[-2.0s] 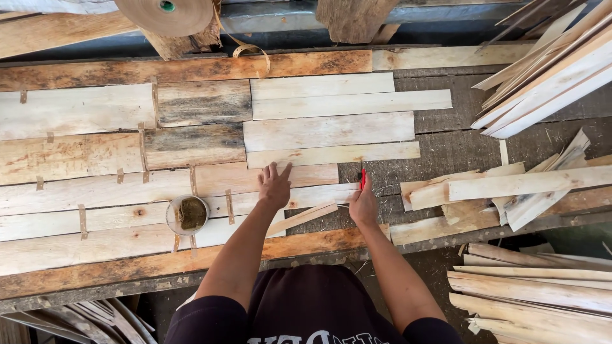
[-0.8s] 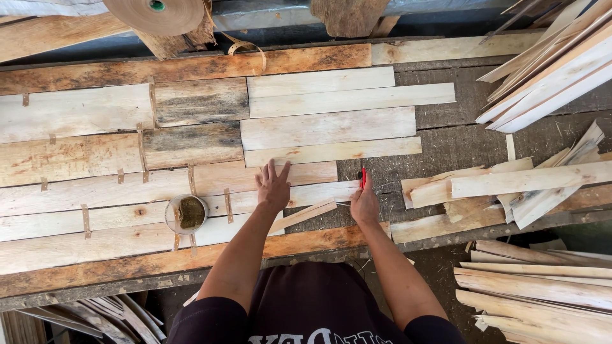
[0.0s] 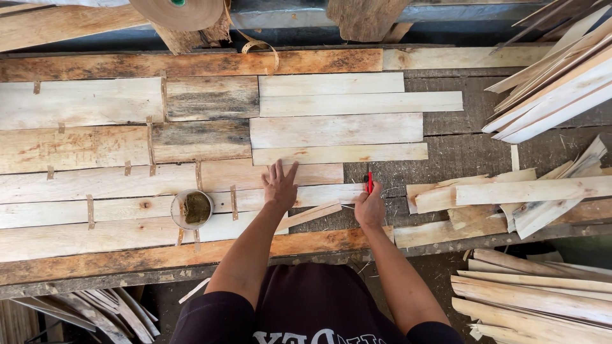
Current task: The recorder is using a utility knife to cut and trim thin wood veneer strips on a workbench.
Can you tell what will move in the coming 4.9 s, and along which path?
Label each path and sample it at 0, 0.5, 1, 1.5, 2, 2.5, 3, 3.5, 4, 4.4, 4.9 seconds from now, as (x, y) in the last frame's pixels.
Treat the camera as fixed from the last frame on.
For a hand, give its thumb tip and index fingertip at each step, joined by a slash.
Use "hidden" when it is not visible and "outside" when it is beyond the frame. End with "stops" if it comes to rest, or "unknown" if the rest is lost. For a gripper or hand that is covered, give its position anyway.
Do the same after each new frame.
red utility knife: (369, 182) (365, 176) (365, 175) (365, 171) (365, 167) (362, 164) (368, 144) (370, 137) (374, 137) (374, 137) (379, 165)
left hand: (296, 186)/(295, 161) (297, 187)/(295, 161) (296, 188)/(297, 164) (304, 182)/(297, 165) (315, 176)/(304, 156) (315, 169)/(308, 150) (316, 170)/(306, 152) (316, 171)/(307, 153) (321, 171)/(301, 142) stops
right hand: (366, 192)/(374, 182) (361, 186)/(375, 169) (362, 186)/(372, 166) (365, 186)/(372, 164) (370, 177)/(368, 158) (372, 177)/(367, 157) (374, 160)/(374, 136) (374, 153)/(376, 129) (380, 154)/(378, 129) (380, 156)/(380, 131) (377, 172)/(385, 172)

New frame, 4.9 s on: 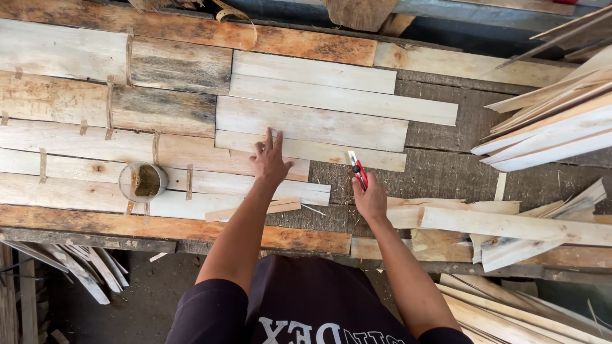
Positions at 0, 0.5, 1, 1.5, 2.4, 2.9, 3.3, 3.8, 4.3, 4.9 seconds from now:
red utility knife: (359, 171) (351, 188) (336, 191) (323, 203) (314, 212) (308, 203) (307, 200) stops
left hand: (292, 166)/(279, 131) (287, 168)/(285, 160) (293, 184)/(288, 160) (294, 186)/(285, 160) (295, 184)/(292, 162) stops
right hand: (355, 178)/(364, 180) (347, 198)/(355, 196) (335, 201)/(341, 201) (323, 216)/(327, 205) (311, 227)/(323, 203) (302, 225)/(315, 198) (301, 223)/(314, 196) (300, 221)/(313, 195) (296, 220)/(310, 193) (295, 218)/(310, 192)

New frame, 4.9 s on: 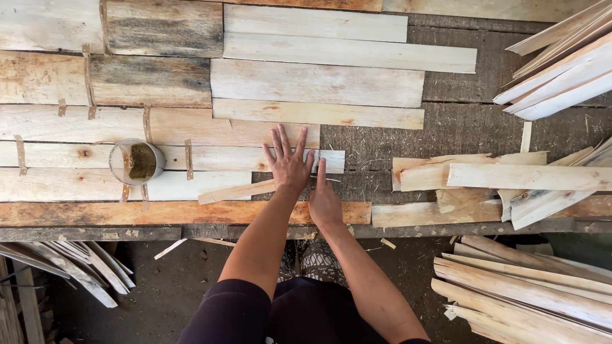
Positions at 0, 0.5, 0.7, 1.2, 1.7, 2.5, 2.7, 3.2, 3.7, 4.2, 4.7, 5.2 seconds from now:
red utility knife: (320, 167) (319, 168) (319, 168) (318, 172) (319, 181) (324, 169) (324, 168) (322, 167) (322, 173) (326, 183) (322, 167) (322, 166)
left hand: (312, 151)/(304, 127) (312, 150)/(303, 126) (313, 150)/(303, 126) (313, 150)/(303, 126) (314, 150)/(303, 126) (308, 168)/(313, 148) (308, 168)/(315, 152) stops
right hand: (314, 190)/(327, 160) (312, 191)/(325, 159) (312, 193)/(325, 162) (311, 197)/(325, 167) (312, 205)/(325, 177) (319, 189)/(333, 159) (318, 188)/(332, 159) (314, 188)/(330, 160) (313, 197)/(329, 168) (320, 208)/(333, 179) (315, 186)/(330, 157) (315, 186)/(330, 158)

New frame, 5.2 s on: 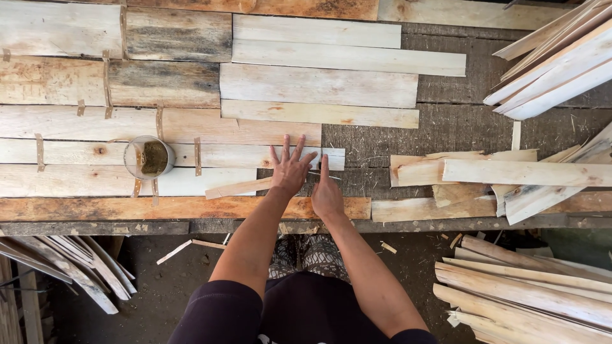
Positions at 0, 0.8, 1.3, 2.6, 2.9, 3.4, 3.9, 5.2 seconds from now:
red utility knife: (322, 164) (327, 172) (324, 165) (325, 168) (325, 170) (322, 176) (325, 186) (324, 187)
right hand: (316, 183)/(330, 157) (322, 194)/(334, 166) (318, 183)/(333, 156) (320, 187)/(332, 159) (317, 192)/(331, 165) (314, 199)/(329, 171) (319, 207)/(332, 180) (318, 204)/(329, 176)

